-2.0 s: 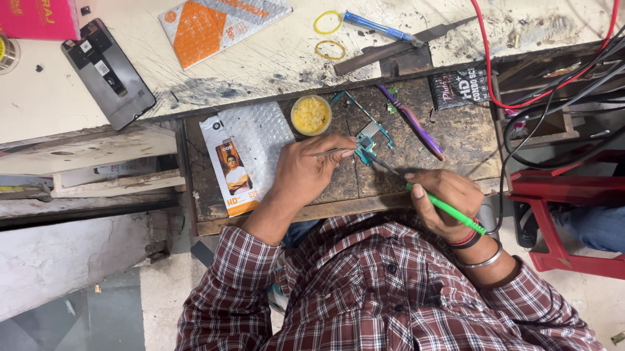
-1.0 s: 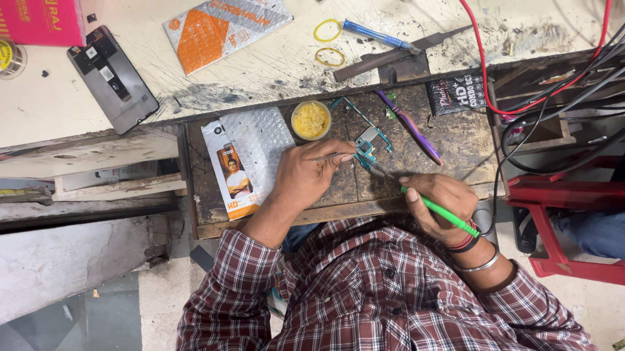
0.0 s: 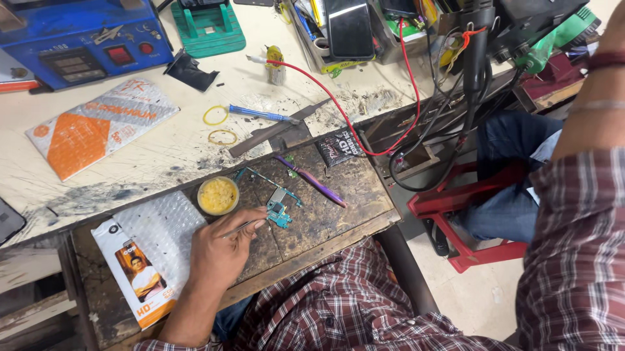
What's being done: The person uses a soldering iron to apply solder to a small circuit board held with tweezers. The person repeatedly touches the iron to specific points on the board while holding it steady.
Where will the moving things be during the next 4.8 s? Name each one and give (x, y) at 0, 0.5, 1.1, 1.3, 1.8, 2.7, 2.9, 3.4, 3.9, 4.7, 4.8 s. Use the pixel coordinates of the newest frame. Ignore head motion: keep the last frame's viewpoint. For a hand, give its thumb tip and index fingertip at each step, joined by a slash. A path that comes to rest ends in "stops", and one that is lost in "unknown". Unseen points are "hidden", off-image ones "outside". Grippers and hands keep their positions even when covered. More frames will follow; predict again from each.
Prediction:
green-handled soldering iron: hidden hidden hidden hidden hidden hidden hidden outside (471, 51) (344, 222) (348, 219)
right hand: (544, 5)/(537, 19) (435, 44)/(442, 51) (350, 53)/(360, 55) (295, 62)/(306, 60) (243, 36)/(254, 34) unknown

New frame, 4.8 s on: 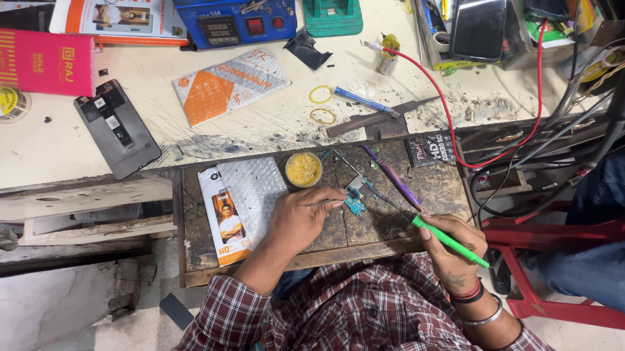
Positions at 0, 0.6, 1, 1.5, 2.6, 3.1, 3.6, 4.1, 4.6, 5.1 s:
green-handled soldering iron: (422, 223) (433, 225) (428, 223) (434, 231) (422, 232) stops
right hand: (423, 225)/(424, 215) (438, 222)/(435, 216) (433, 220)/(432, 213) (441, 224)/(439, 222) (428, 224)/(430, 226) (426, 225)/(430, 227) stops

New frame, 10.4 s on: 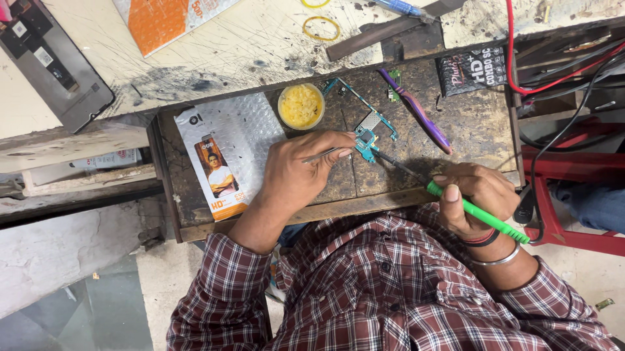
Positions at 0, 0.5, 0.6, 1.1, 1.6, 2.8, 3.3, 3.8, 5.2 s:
right hand: (445, 181)/(454, 183) (445, 181)/(452, 183) (448, 183)/(455, 183) (446, 183)/(453, 184) (445, 182)/(452, 184) (450, 186)/(455, 188) (448, 183)/(455, 184) (452, 186)/(457, 187) (454, 189)/(457, 188)

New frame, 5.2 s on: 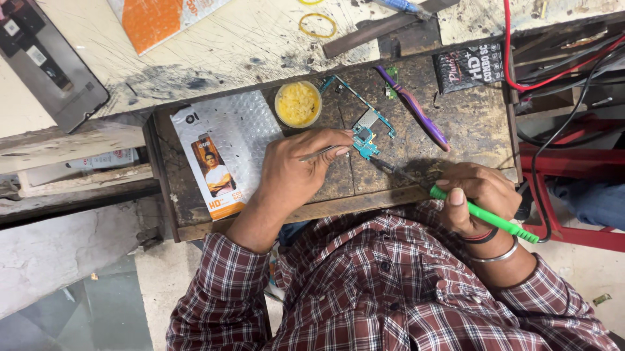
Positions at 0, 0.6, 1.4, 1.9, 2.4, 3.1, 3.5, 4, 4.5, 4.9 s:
right hand: (452, 186)/(455, 186) (446, 185)/(452, 186) (447, 185)/(453, 187) (445, 187)/(449, 188) (444, 184)/(449, 184) (443, 184)/(449, 183) (442, 182)/(448, 185) (439, 183)/(446, 186) (455, 179)/(458, 181) (451, 182)/(453, 182)

